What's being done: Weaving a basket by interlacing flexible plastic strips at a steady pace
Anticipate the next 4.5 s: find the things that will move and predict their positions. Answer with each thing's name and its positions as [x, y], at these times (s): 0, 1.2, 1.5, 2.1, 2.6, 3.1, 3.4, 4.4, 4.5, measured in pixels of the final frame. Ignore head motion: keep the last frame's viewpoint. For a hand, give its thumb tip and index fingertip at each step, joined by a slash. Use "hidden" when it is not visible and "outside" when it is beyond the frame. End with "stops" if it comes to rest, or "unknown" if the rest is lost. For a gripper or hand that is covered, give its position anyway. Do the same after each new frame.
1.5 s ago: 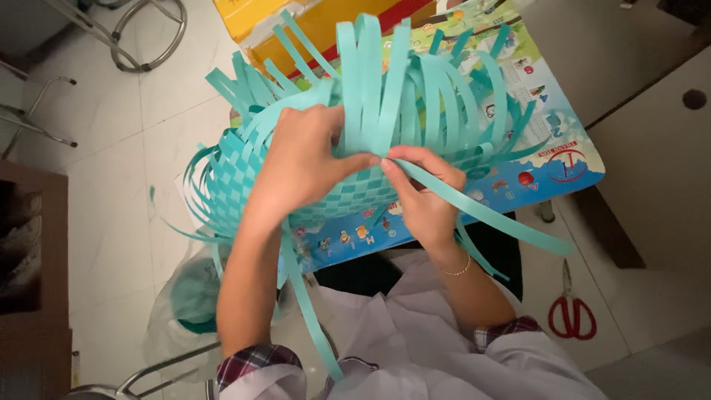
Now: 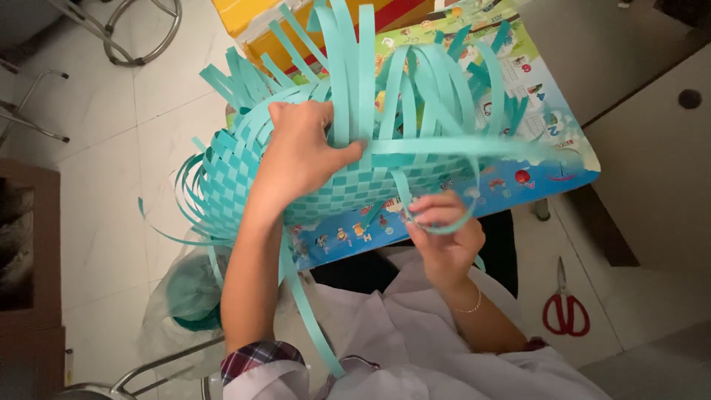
left hand: [358, 146]/[320, 145] [361, 162]/[320, 163] [358, 160]/[324, 167] [359, 169]/[327, 171] [356, 167]/[326, 169] [350, 163]/[327, 166] [353, 164]/[325, 170] [354, 169]/[327, 175] [354, 162]/[317, 174]
right hand: [408, 218]/[415, 221] [427, 180]/[428, 160] [428, 163]/[430, 142] [427, 148]/[441, 121] [423, 157]/[432, 144] [424, 164]/[427, 173] [432, 160]/[437, 179] [385, 189]/[409, 153] [386, 177]/[397, 157]

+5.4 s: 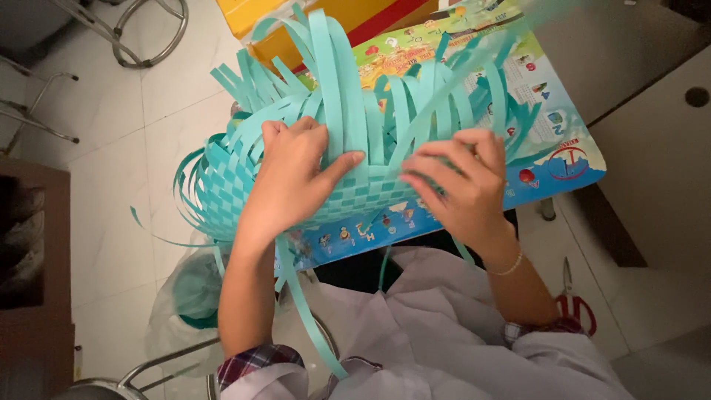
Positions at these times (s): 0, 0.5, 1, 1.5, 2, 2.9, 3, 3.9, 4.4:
left hand: [358, 157]/[314, 174] [360, 163]/[315, 183] [357, 173]/[314, 191] [356, 171]/[325, 185] [353, 170]/[318, 182] [352, 173]/[315, 186] [351, 176]/[315, 187] [351, 176]/[315, 186] [343, 166]/[309, 178]
right hand: [394, 167]/[404, 161] [396, 180]/[383, 152] [395, 187]/[389, 157] [404, 173]/[393, 163] [415, 161]/[410, 163] [429, 163]/[432, 151] [430, 164]/[443, 146] [415, 171]/[420, 155] [424, 176]/[433, 170]

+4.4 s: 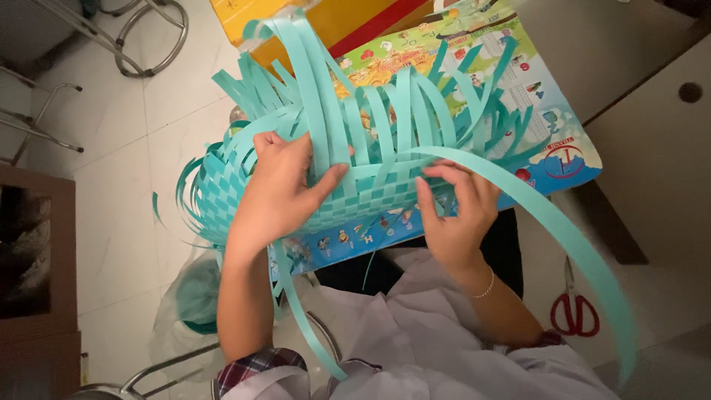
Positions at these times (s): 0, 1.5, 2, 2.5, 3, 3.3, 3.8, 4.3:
left hand: [337, 170]/[303, 183] [337, 184]/[307, 190] [339, 187]/[311, 192] [334, 183]/[307, 189] [342, 185]/[313, 195] [339, 184]/[309, 190] [335, 174]/[306, 184] [341, 184]/[312, 191]
right hand: [417, 179]/[425, 173] [433, 183]/[442, 127] [413, 197]/[437, 133] [446, 189]/[460, 192] [397, 182]/[425, 130] [406, 182]/[414, 160] [402, 234]/[405, 230] [424, 175]/[470, 118]

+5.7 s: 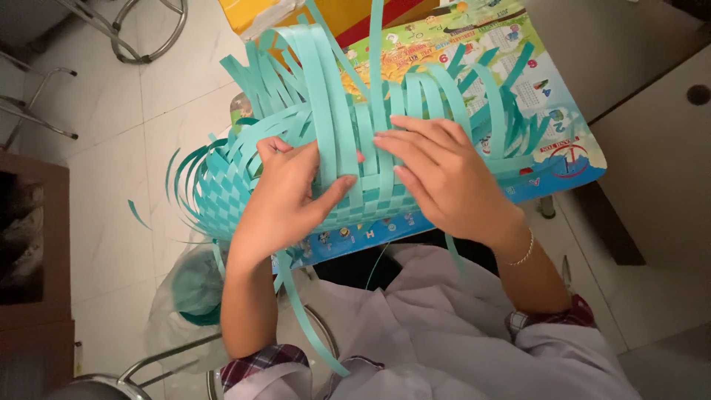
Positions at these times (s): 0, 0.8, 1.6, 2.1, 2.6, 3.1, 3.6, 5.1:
turquoise woven plastic-strip basket: [352, 164] [354, 163] [359, 158] [368, 161] [371, 165] [367, 166] [366, 171] [349, 159]
left hand: [347, 182]/[314, 191] [356, 178]/[311, 190] [358, 178]/[306, 194] [374, 192]/[342, 200] [365, 184]/[329, 196] [363, 190]/[325, 204] [370, 185]/[331, 202] [352, 146]/[322, 161]
right hand: [398, 166]/[376, 141] [386, 193]/[371, 152] [413, 157]/[388, 145] [413, 157]/[393, 148] [451, 230]/[452, 211] [453, 180]/[460, 183] [458, 200]/[460, 212] [438, 189]/[451, 152]

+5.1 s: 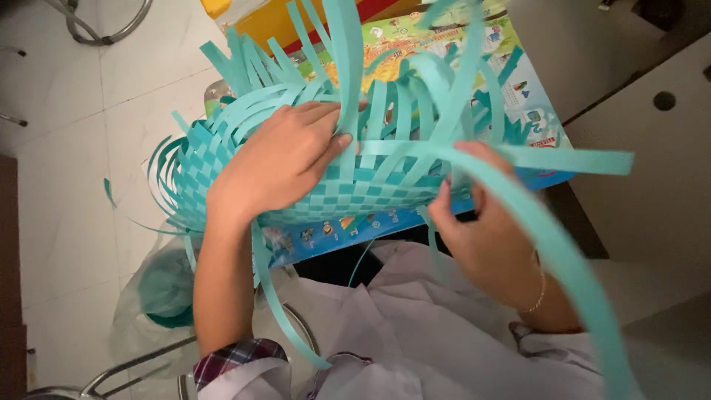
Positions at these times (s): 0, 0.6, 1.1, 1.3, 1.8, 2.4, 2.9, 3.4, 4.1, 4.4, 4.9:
left hand: [349, 140]/[317, 155] [344, 140]/[311, 158] [341, 146]/[303, 167] [342, 148]/[302, 170] [340, 153]/[301, 172] [337, 159]/[295, 181] [342, 147]/[333, 159] [346, 144]/[305, 166] [337, 157]/[292, 176] [336, 163]/[291, 180] [338, 148]/[341, 157]
right hand: [436, 186]/[452, 149] [447, 189]/[475, 180] [453, 186]/[457, 174] [455, 186]/[453, 171] [451, 172]/[454, 165] [461, 145]/[457, 121] [467, 168]/[472, 168] [486, 199]/[495, 199] [486, 163]/[483, 160] [485, 155]/[483, 142] [496, 176]/[532, 215]

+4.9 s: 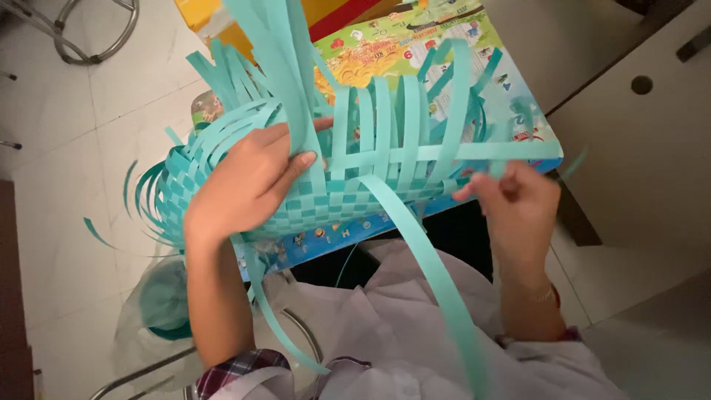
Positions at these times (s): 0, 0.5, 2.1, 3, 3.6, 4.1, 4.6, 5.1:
turquoise woven plastic-strip basket: [327, 161] [328, 161] [341, 133] [330, 32] [358, 67] [389, 76] [401, 100] [442, 135]
left hand: [311, 156]/[317, 164] [312, 156]/[269, 182] [285, 147]/[316, 143] outside/[226, 4] [322, 228]/[308, 232] [174, 165]/[183, 163] [219, 3]/outside [358, 104]/[374, 110]
right hand: [472, 173]/[509, 209] [486, 182]/[506, 156] [474, 129]/[491, 156] outside [478, 74]/[475, 101] [522, 93]/[520, 81] [585, 135]/[581, 150] [613, 114]/[604, 136]

